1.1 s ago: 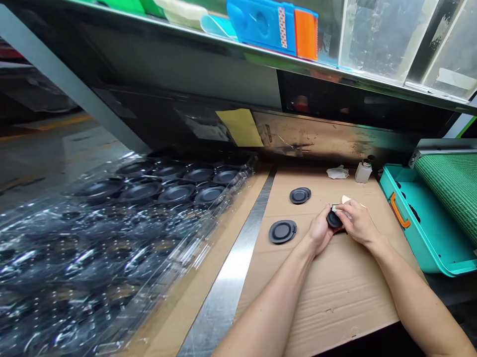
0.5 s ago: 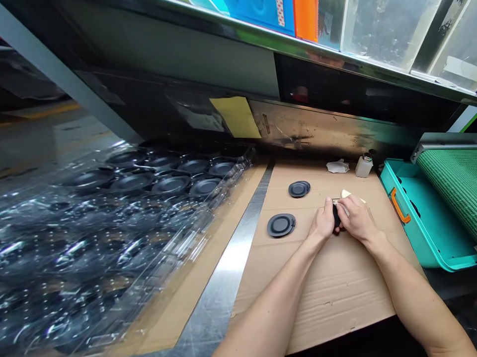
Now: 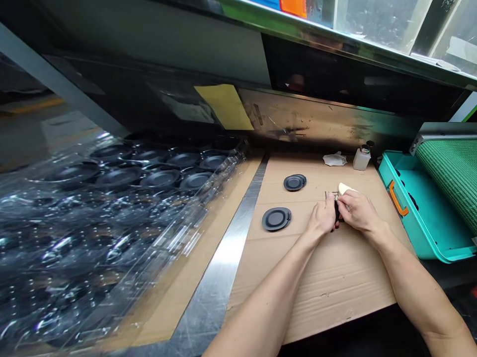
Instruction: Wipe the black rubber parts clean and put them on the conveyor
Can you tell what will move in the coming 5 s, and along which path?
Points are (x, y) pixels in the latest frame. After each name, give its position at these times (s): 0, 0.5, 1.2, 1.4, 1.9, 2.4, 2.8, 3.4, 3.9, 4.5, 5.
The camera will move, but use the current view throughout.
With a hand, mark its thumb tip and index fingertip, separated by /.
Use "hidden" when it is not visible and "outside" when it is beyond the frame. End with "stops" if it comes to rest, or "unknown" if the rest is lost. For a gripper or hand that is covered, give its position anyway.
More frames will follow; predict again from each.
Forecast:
black round rubber part: (336, 210) (338, 210) (338, 215) (339, 214) (328, 205) (322, 198) (323, 196) (322, 199) (325, 200) hidden hidden
cream wiping sponge: (345, 188) (345, 188) (345, 188) (345, 188) (347, 190) (347, 185) (334, 186) (339, 190) (333, 204) (326, 203) (325, 203)
left hand: (334, 191)/(341, 217) (336, 194)/(341, 221) (336, 196)/(341, 222) (337, 196)/(340, 224) (323, 190)/(338, 202) (315, 186)/(329, 186) (316, 188)/(329, 187) (313, 189)/(324, 188) (319, 189)/(329, 188) (323, 193)/(331, 191) (323, 192)/(336, 188)
right hand: (339, 201)/(339, 208) (340, 203)/(342, 211) (341, 204)/(342, 213) (342, 205)/(344, 213) (351, 196)/(352, 204) (345, 194)/(344, 185) (327, 206)/(325, 196) (338, 198)/(337, 188) (332, 202)/(330, 197) (336, 196)/(336, 192) (333, 195)/(336, 185)

